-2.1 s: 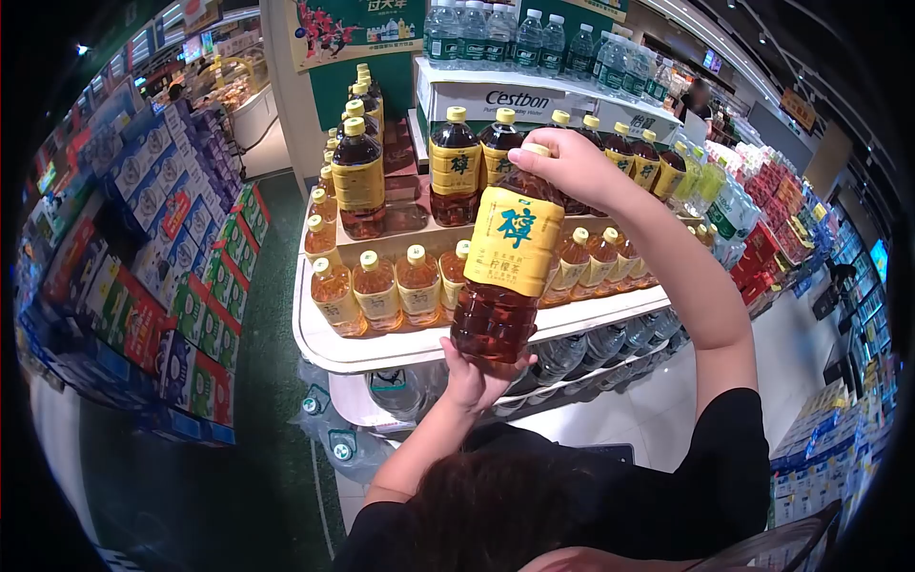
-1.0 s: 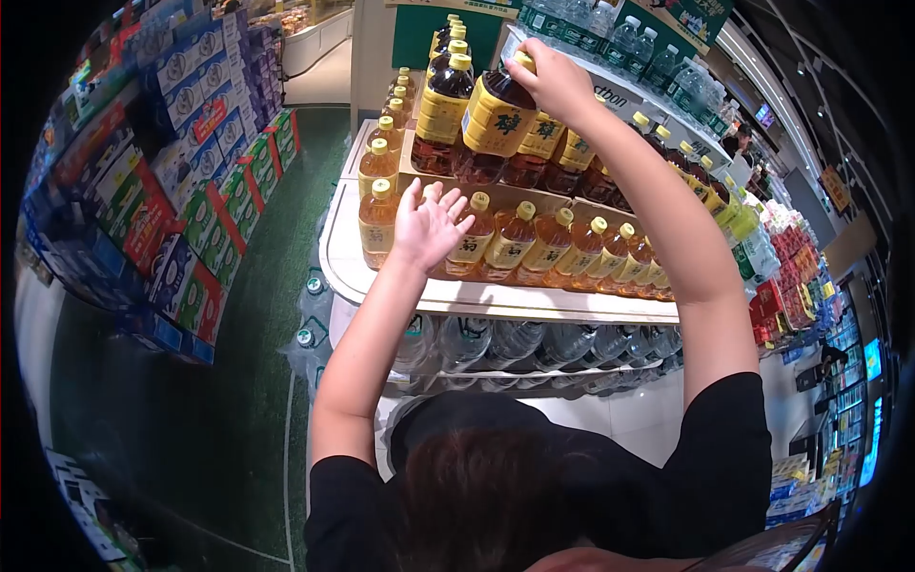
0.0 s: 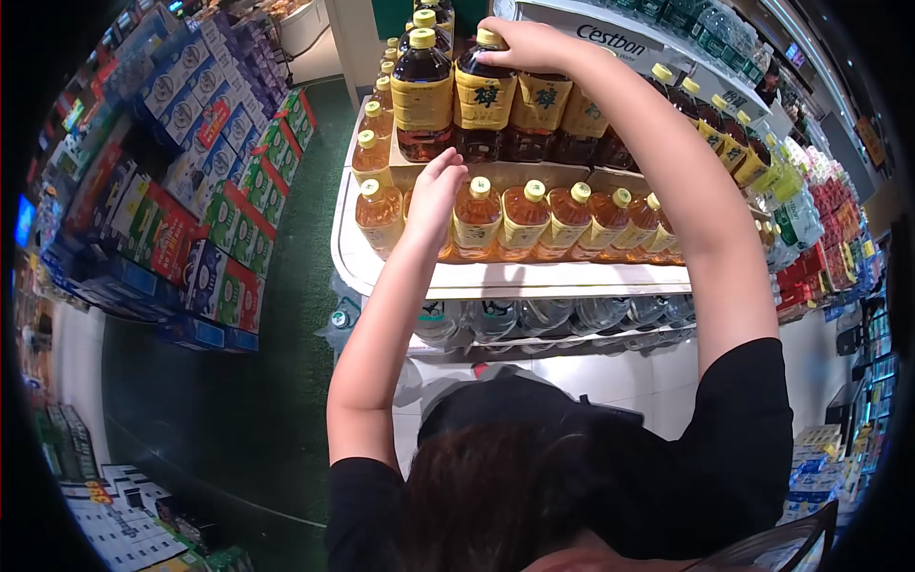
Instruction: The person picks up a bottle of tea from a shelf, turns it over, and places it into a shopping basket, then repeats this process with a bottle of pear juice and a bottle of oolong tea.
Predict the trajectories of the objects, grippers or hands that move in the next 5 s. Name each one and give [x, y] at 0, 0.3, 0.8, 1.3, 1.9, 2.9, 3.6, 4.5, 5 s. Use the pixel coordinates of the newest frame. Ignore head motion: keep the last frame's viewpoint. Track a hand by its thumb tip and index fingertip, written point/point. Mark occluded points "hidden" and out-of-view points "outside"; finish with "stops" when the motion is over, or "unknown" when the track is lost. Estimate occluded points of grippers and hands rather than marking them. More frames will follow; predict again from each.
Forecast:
left hand: [459, 164]/[452, 151] [441, 139]/[466, 152] [431, 132]/[469, 148] [436, 139]/[467, 150] unknown
right hand: [479, 61]/[480, 29] [487, 80]/[486, 32] [495, 91]/[486, 29] [485, 77]/[484, 30] [474, 51]/[484, 39] [478, 51]/[484, 34] [581, 65]/[574, 41] [585, 58]/[590, 57] unknown

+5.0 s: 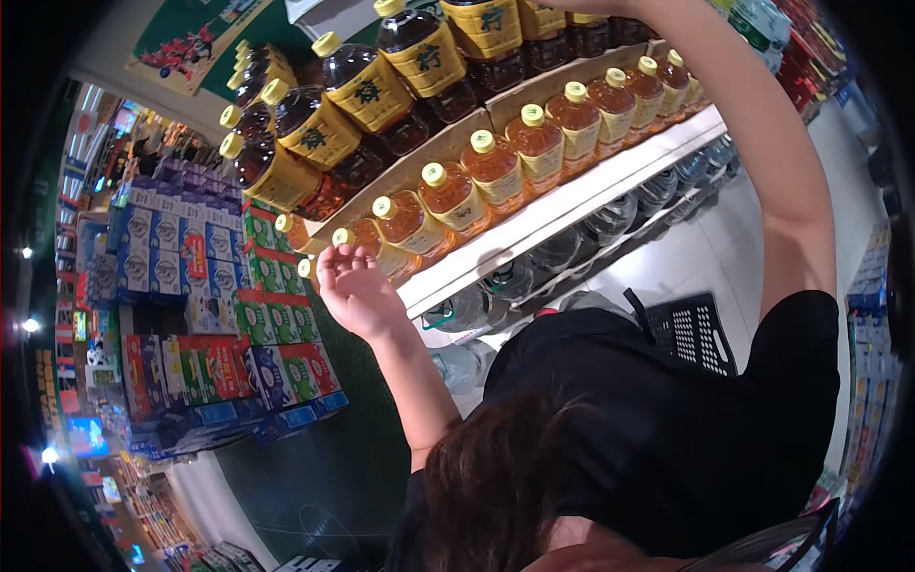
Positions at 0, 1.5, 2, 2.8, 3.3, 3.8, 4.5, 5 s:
black wheeled shopping basket with red handle: [689, 336] [720, 374] [735, 345] [753, 280] [753, 280] [740, 291] stops

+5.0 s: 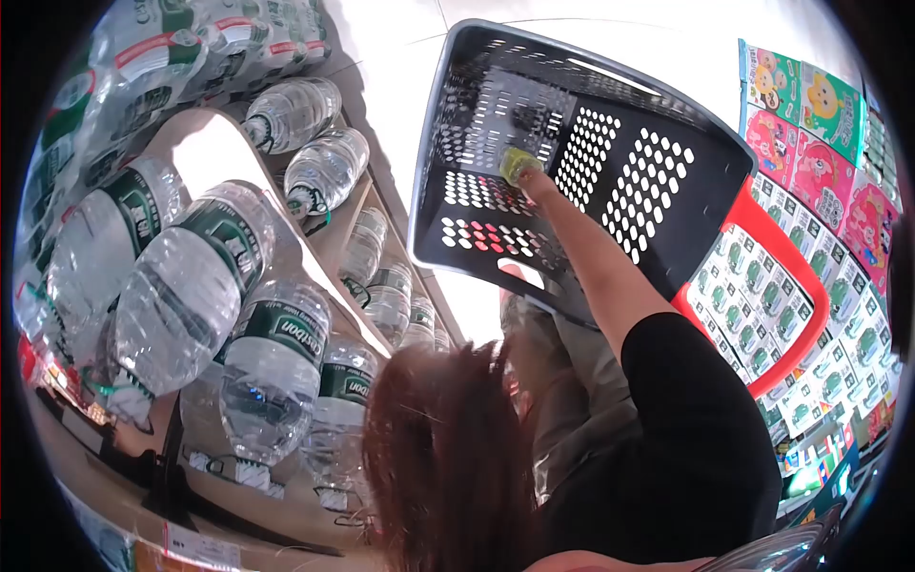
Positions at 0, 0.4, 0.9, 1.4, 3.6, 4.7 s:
pear juice bottle with light green label: [518, 164] [553, 190] outside outside hidden hidden
left hand: [527, 395]/[512, 380] [542, 450]/[525, 429] [441, 539]/[475, 502] outside unknown
right hand: [517, 180]/[519, 175] [568, 225]/[570, 220] outside outside unknown

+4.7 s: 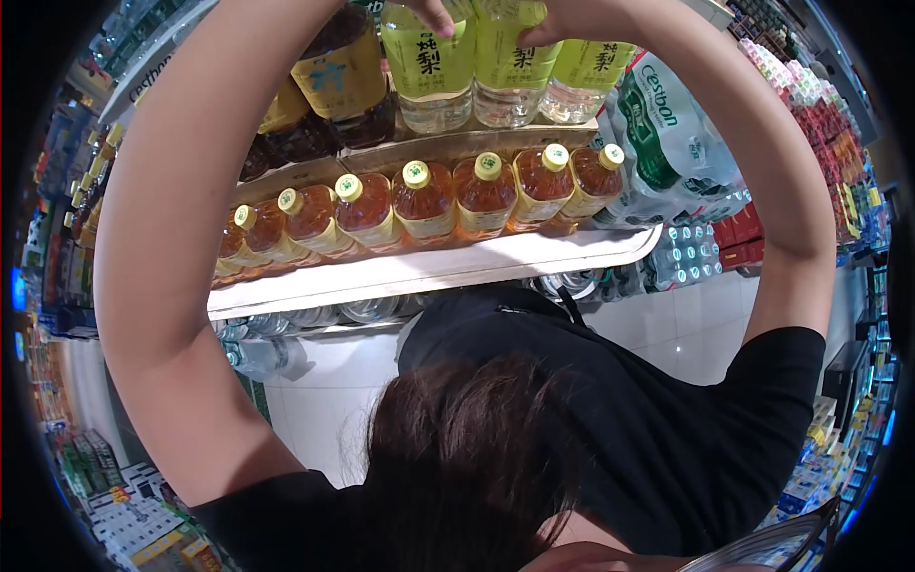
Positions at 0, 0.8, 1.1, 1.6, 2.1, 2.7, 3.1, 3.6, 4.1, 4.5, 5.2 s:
black wheeled shopping basket with red handle: [523, 455] [523, 455] [523, 455] [556, 434] [586, 444] [640, 439] [685, 407] [732, 376] [761, 344] [769, 290] [762, 202]
left hand: [450, 37]/outside [536, 302]/[607, 271] [428, 515]/[439, 518] [299, 530]/[271, 564] [493, 458]/[515, 443] [571, 442]/[570, 436] [607, 427]/[606, 421] [676, 424]/[673, 419] [734, 415]/[730, 410] [757, 365]/[754, 357] [771, 260]/[768, 256]
right hand: [537, 41]/outside [740, 181]/[761, 140] [640, 373]/[657, 362] [512, 489]/[527, 487] [527, 470]/[535, 469] [571, 455]/[572, 455] [611, 439]/[609, 440] [679, 433]/[677, 431] [749, 411]/[748, 411] [765, 359]/[766, 357] [772, 263]/[773, 254]

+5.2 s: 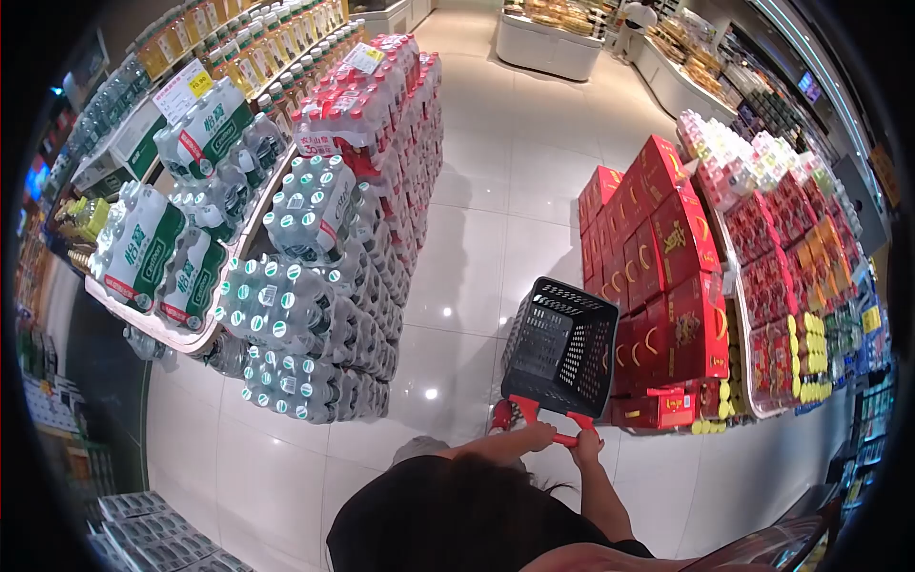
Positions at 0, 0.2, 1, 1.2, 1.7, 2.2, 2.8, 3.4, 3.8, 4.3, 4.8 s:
black wheeled shopping basket with red handle: [560, 349] [581, 301] [553, 135] [544, 111] [532, 59] [496, 56] [454, 46] outside stops
small yellow tea bottle with white cap and green neck label: hidden hidden hidden hidden [304, 24] [304, 24] [288, 36] [285, 40] [298, 24] [376, 5] [382, 23]
left hand: [548, 444]/[548, 435] [572, 401]/[574, 394] [574, 229]/[578, 207] [567, 203]/[569, 183] [536, 141]/[528, 135] [436, 41]/[430, 43] [288, 8]/[281, 9] [285, 10]/[278, 14] outside/[292, 0] outside [382, 0]/outside
right hand: [566, 446]/[576, 433] [592, 399]/[600, 384] [596, 223]/[598, 215] [587, 197]/[585, 190] [547, 143]/[548, 138] [536, 114]/[540, 112] [511, 93]/[513, 94] [444, 54]/[440, 52] [423, 31]/[421, 30] outside/[371, 0] [397, 6]/[372, 26]

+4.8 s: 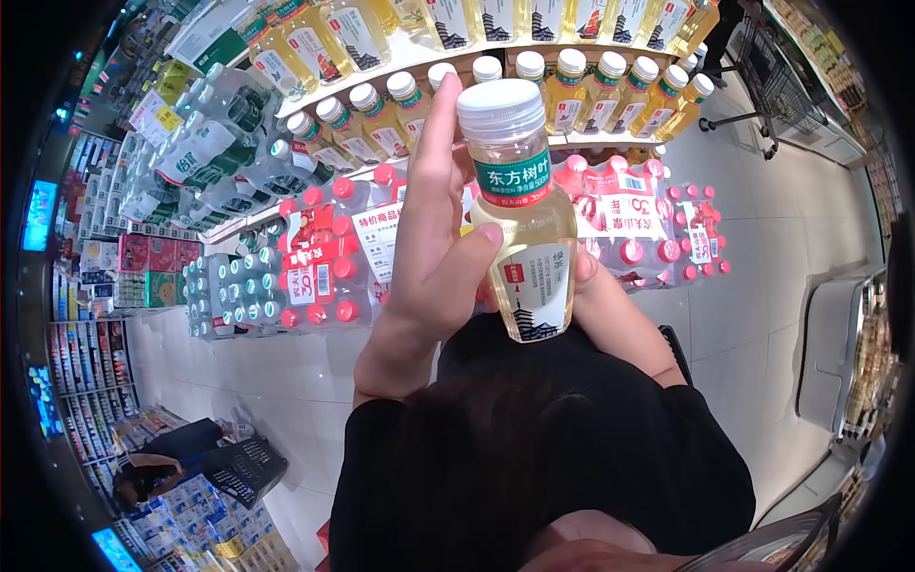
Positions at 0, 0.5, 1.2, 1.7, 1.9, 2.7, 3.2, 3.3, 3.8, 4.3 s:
small yellow tea bottle with white cap and green neck label: [523, 229] [523, 236] [525, 236] [527, 236] [526, 238] [609, 401] [600, 419] [615, 406] [663, 436] [642, 383]
left hand: [494, 220]/[450, 81] [494, 239]/[453, 106] [509, 237]/[457, 110] [510, 236]/[464, 113] [522, 236]/[458, 115] [586, 426]/[633, 438] [553, 419]/[602, 423] [565, 408]/[614, 414] [616, 426]/[651, 418] [582, 424]/[593, 417]
right hand: [589, 265]/[471, 216] [583, 272]/[478, 212] [582, 274]/[482, 213] [580, 276]/[487, 214] [575, 283]/[486, 213] [576, 417]/[521, 367] [557, 427]/[568, 365] [567, 432]/[590, 381] [627, 431]/[647, 428] [623, 395]/[631, 397]

